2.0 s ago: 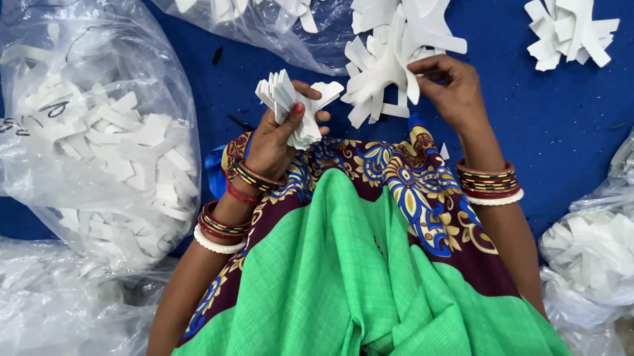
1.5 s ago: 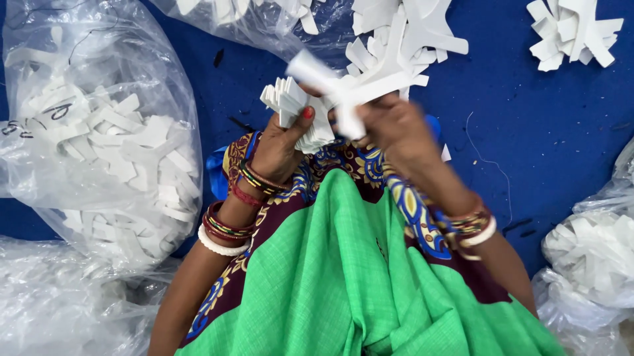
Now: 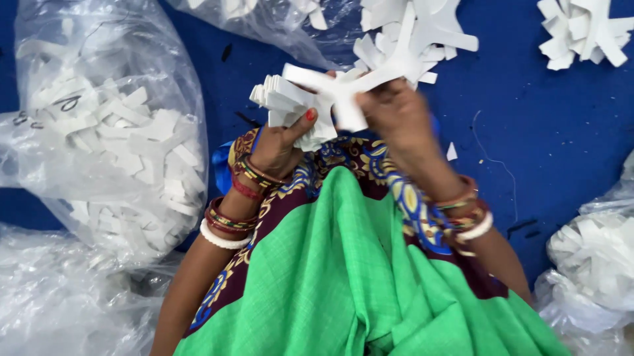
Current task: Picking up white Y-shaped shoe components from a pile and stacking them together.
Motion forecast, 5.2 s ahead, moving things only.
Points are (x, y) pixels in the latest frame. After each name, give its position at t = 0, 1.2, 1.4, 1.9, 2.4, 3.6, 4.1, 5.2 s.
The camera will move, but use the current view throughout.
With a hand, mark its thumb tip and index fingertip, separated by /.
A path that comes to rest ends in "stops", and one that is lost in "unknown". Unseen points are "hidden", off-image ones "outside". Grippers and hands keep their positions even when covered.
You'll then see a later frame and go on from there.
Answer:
white Y-shaped piece: (343, 92) (300, 104) (299, 104) (300, 105) (301, 105) hidden hidden hidden
white Y-shaped piece: (435, 25) (451, 46) (504, 39) (569, 30) (589, 31) (589, 31) (589, 31) hidden
white Y-shaped piece: hidden hidden hidden (408, 59) (407, 58) (317, 105) stops
left hand: (316, 115)/(319, 84) (295, 103)/(298, 84) (294, 103)/(297, 83) (295, 104)/(299, 85) (298, 104)/(300, 82) (301, 108)/(304, 84) (302, 111)/(307, 89) (301, 109)/(307, 95)
right hand: (359, 97)/(359, 83) (467, 61)/(473, 54) (509, 63)/(514, 56) (555, 47)/(554, 49) (398, 76)/(411, 50) (415, 62)/(423, 51) (404, 54)/(416, 32) unknown

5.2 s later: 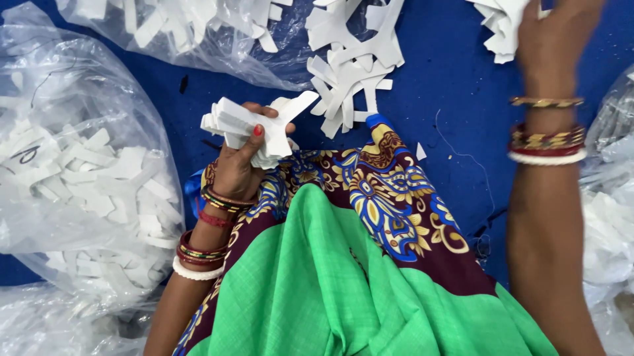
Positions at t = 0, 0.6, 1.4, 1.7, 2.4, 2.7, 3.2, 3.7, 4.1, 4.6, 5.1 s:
white Y-shaped piece: hidden (382, 15) (411, 32) (405, 108) (366, 107) (363, 107) (301, 115) (276, 124) (260, 126) (265, 128) hidden
white Y-shaped piece: hidden hidden hidden hidden hidden hidden hidden hidden (358, 49) (380, 43) (533, 18)
left hand: (260, 127)/(266, 111) (257, 128)/(259, 104) (259, 129)/(263, 105) (259, 130)/(262, 107) (263, 126)/(266, 104) (261, 132)/(263, 109) (278, 132)/(275, 105) (263, 125)/(260, 103) (247, 125)/(244, 100) (251, 127)/(251, 107) (256, 127)/(254, 108)

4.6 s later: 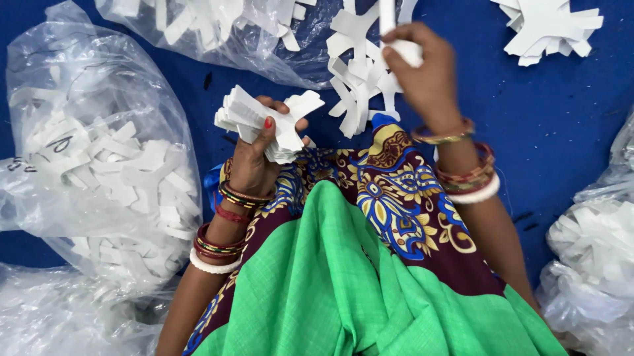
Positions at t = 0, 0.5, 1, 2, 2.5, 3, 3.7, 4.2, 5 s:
stack of white Y-shaped pieces: (263, 123) (267, 122) (266, 123) (270, 122) (269, 125) (268, 128) (276, 124) (267, 126) (278, 120)
white Y-shaped piece: (398, 42) (555, 18) (543, 21) hidden hidden hidden hidden hidden hidden
white Y-shaped piece: hidden hidden hidden (581, 13) (558, 22) hidden hidden hidden hidden
white Y-shaped piece: hidden hidden hidden hidden hidden (517, 1) (552, 14) stops
white Y-shaped piece: hidden hidden hidden hidden hidden outside outside (372, 3) (296, 121)
left hand: (269, 120)/(271, 101) (274, 120)/(273, 103) (273, 120)/(272, 103) (275, 118)/(276, 102) (276, 124)/(277, 108) (276, 127)/(275, 109) (281, 120)/(283, 106) (272, 121)/(274, 106) (284, 120)/(282, 97)
right hand: (390, 52)/(386, 35) (560, 20)/(576, 10) (531, 41)/(560, 31) (577, 26)/outside unknown

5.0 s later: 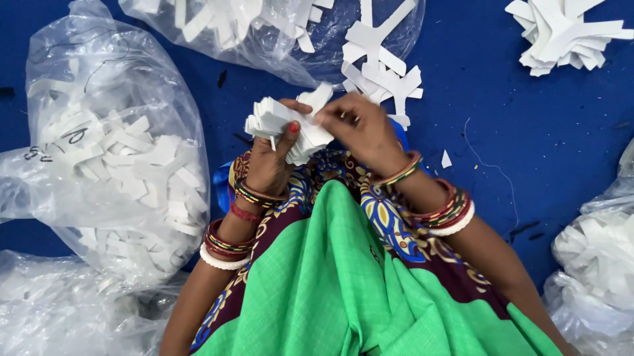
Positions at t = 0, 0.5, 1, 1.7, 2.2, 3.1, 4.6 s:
stack of white Y-shaped pieces: (289, 125) (280, 128) (278, 129) (275, 124) (293, 130) (282, 126) (269, 125)
white Y-shaped piece: (369, 40) (374, 46) (574, 31) (554, 29) (554, 29) (554, 29) hidden
white Y-shaped piece: hidden hidden (369, 48) (365, 38) (317, 127) (299, 124) hidden
white Y-shaped piece: hidden hidden hidden hidden hidden (375, 86) (474, 23)
left hand: (295, 125)/(295, 103) (284, 125)/(286, 105) (282, 125)/(282, 105) (279, 120)/(281, 99) (298, 130)/(301, 108) (290, 129)/(293, 105) (274, 121)/(285, 110)
right hand: (325, 113)/(329, 110) (358, 51)/(372, 37) (561, 63)/(563, 53) (359, 51)/(377, 35) (338, 117)/(330, 107) (399, 83)/(407, 72) (479, 36)/(487, 20)

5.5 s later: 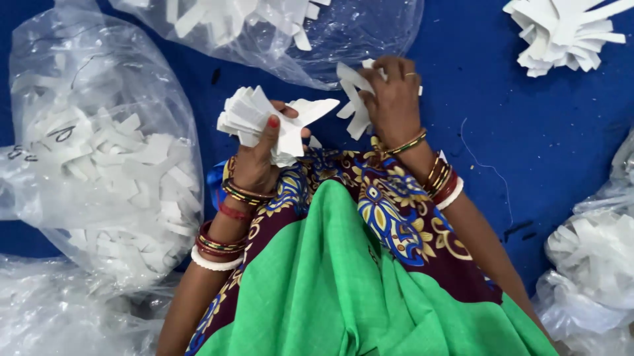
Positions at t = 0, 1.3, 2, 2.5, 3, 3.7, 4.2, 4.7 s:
stack of white Y-shaped pieces: (267, 124) (271, 126) (272, 123) (276, 124) (258, 122) (249, 131) stops
white Y-shaped piece: (363, 85) (286, 124) hidden hidden hidden hidden hidden hidden
white Y-shaped piece: hidden (370, 82) (309, 95) (307, 111) (281, 117) (269, 133) hidden hidden
white Y-shaped piece: hidden (360, 113) hidden hidden (358, 114) (542, 26) (541, 17) (541, 17)
left hand: (272, 117)/(281, 106) (282, 125)/(284, 106) (290, 124)/(284, 101) (297, 128)/(289, 100) (268, 121)/(272, 103) (242, 116)/(261, 114) (241, 115)/(259, 112) (241, 112)/(257, 110)
right hand: (363, 93)/(363, 77) (382, 88)/(359, 60) (321, 107)/(321, 101) (315, 120)/(318, 117) (350, 121)/(362, 103) (553, 49)/(562, 38) outside outside

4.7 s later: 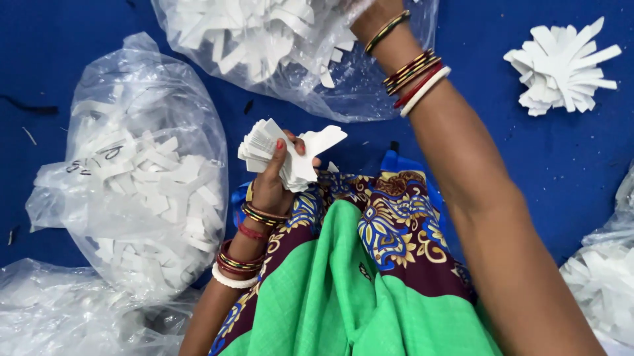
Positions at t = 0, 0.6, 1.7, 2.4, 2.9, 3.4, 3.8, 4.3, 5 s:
stack of white Y-shaped pieces: (283, 154) (281, 150) (285, 153) (293, 169) (295, 169) (295, 169) (293, 163) (292, 161) (298, 158)
bunch of loose white Y-shaped pieces: (342, 15) (397, 66) (407, 89) stops
white Y-shaped piece: hidden hidden hidden (610, 99) (592, 107) (594, 88) stops
white Y-shaped piece: hidden hidden hidden (437, 79) (437, 79) (437, 79) (437, 79) (431, 74) (337, 147)
left hand: (280, 141)/(294, 139) (279, 139)/(292, 136) (292, 149)/(298, 136) (300, 163)/(303, 150) (301, 163)/(304, 152) (300, 163)/(303, 151) (298, 159)/(302, 147) (298, 158)/(303, 144) (306, 157)/(309, 138)
right hand: (350, 6)/(350, 7) (426, 83)/(400, 71) unknown

